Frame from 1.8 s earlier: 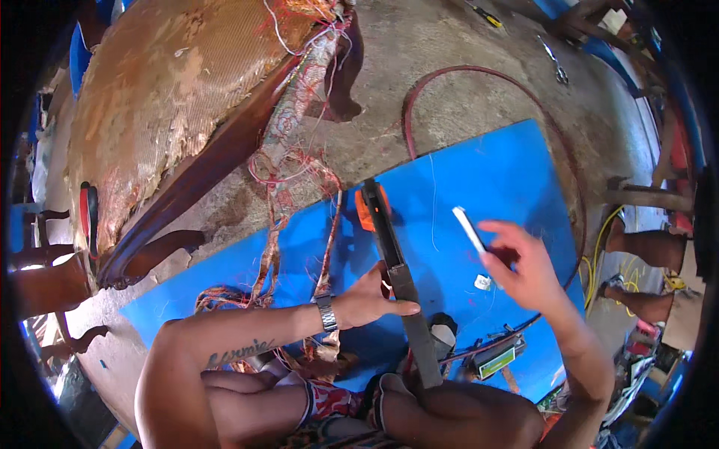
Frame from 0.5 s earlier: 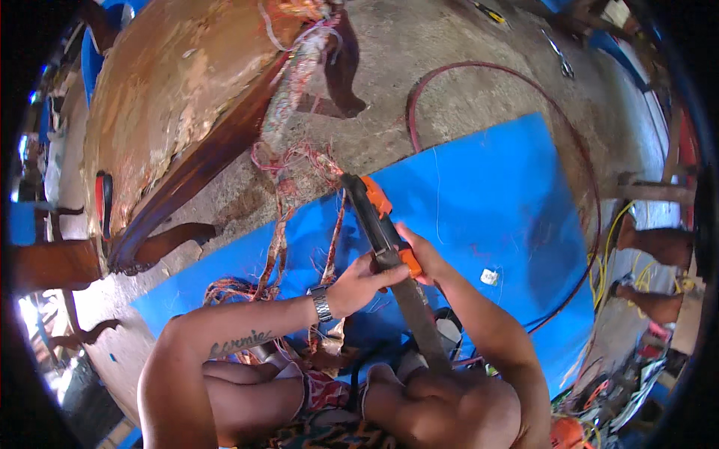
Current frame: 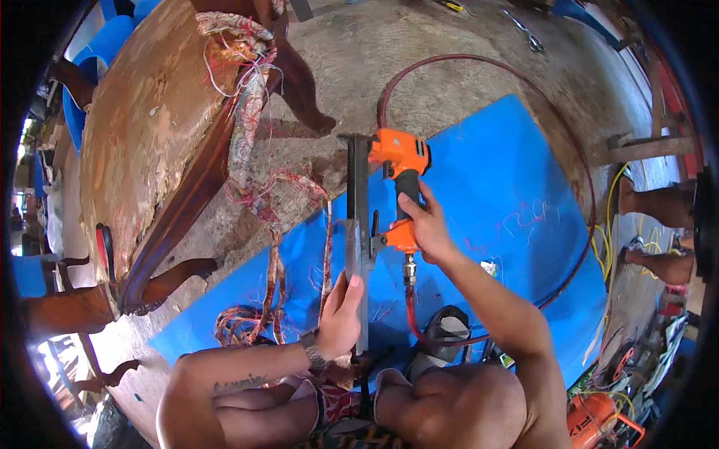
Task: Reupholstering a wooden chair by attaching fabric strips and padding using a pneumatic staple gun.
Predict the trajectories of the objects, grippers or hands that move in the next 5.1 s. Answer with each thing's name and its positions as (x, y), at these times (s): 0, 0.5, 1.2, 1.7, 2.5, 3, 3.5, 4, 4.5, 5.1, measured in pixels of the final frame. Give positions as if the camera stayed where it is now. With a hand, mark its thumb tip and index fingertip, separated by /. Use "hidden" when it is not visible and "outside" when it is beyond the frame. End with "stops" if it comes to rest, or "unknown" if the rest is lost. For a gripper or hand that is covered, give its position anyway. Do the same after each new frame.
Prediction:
orange pneumatic staple gun: (388, 180) (398, 187) (394, 221) (403, 223) (408, 212) (406, 205) (414, 206) (427, 200) (448, 212) (461, 218)
small white and green paper scrap: (489, 268) (489, 268) (489, 268) (489, 268) (464, 261) (451, 275) (453, 281) (440, 254) (429, 248) (431, 256)
left hand: (348, 276)/(360, 275) (344, 184)/(379, 198) (379, 205)/(391, 226) (397, 199)/(396, 225) (416, 191)/(411, 213) (426, 196)/(420, 218) (447, 202)/(431, 231) (450, 181)/(444, 169) (435, 177)/(435, 154) (450, 176)/(448, 162)
right hand: (396, 196)/(402, 182) (403, 215)/(414, 185) (406, 231)/(403, 219) (495, 281)/(501, 270) (465, 258)/(469, 242) (456, 271)/(456, 259) (462, 283)/(463, 271) (460, 258)/(455, 244) (457, 244)/(451, 238) (460, 251)/(450, 251)

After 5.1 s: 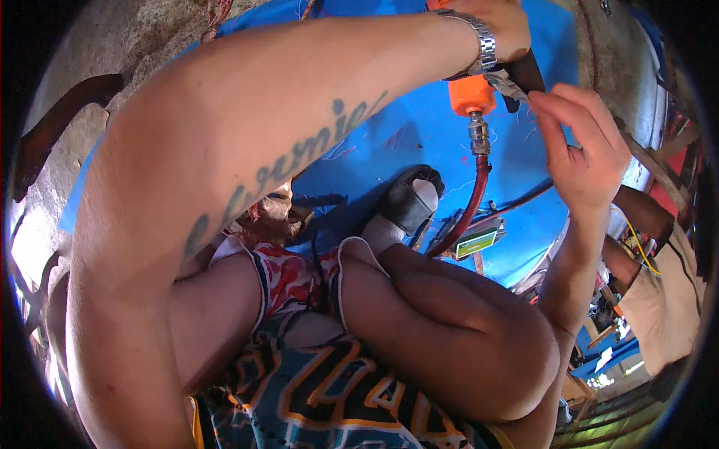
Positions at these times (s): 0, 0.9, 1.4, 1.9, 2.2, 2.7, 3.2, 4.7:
orange pneumatic staple gun: (483, 70) (425, 20) (555, 53) hidden hidden outside outside outside
left hand: (498, 20)/(494, 8) (430, 30)/(424, 36) (456, 12)/outside unknown
right hand: (536, 103)/(537, 95) (439, 38)/(413, 33) (536, 90)/(522, 81) unknown

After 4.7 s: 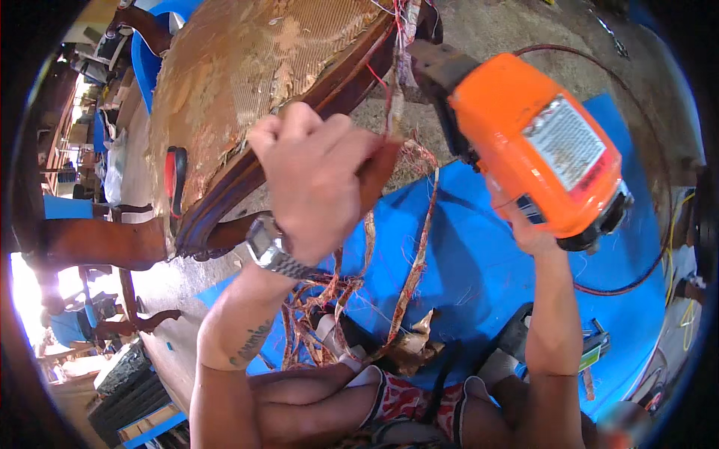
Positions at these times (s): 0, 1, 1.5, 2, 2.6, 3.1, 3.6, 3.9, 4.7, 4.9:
orange pneumatic staple gun: (528, 146) (485, 154) (483, 157) (451, 142) (532, 118) (521, 121) (529, 118) (533, 118) (507, 73) (509, 63)
long frayed patterned fabric strip: (395, 101) (335, 82) (334, 91) (332, 86) (350, 57) (381, 54) (381, 54) (396, 33) (400, 12) (403, 2)
left hand: (383, 145)/(373, 148) (316, 118)/(298, 135) (313, 122)/(300, 132) (304, 122)/(288, 135) (351, 27)/(325, 21) (357, 16)/outside (358, 29)/(365, 7) (364, 44)/(375, 13) (368, 36)/(378, 6) (383, 21)/outside
right hand: (475, 197)/(477, 167) (452, 228)/(458, 193) (461, 223)/(454, 184) (447, 214)/(454, 177) (520, 152)/(522, 138) (505, 148)/(513, 129) (513, 151)/(520, 129) (518, 151)/(527, 124) (493, 128)/(501, 95) (495, 118)/(501, 84)

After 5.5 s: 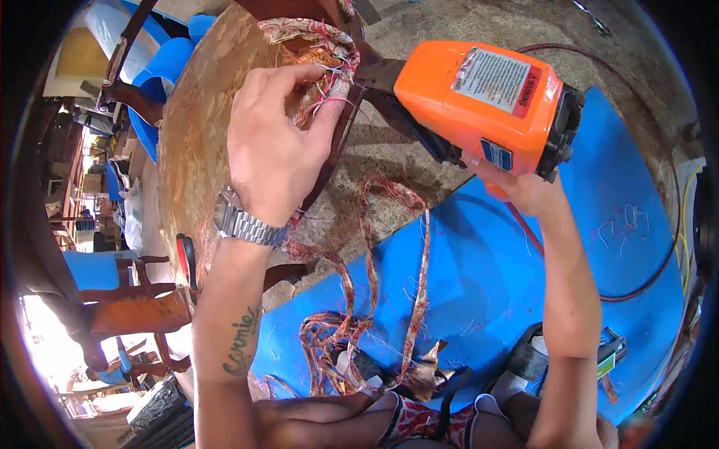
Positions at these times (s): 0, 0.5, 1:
orange pneumatic staple gun: (477, 107) (456, 102) (448, 86)
right hand: (463, 169)/(469, 125) (456, 168)/(458, 115) (462, 162)/(456, 117)

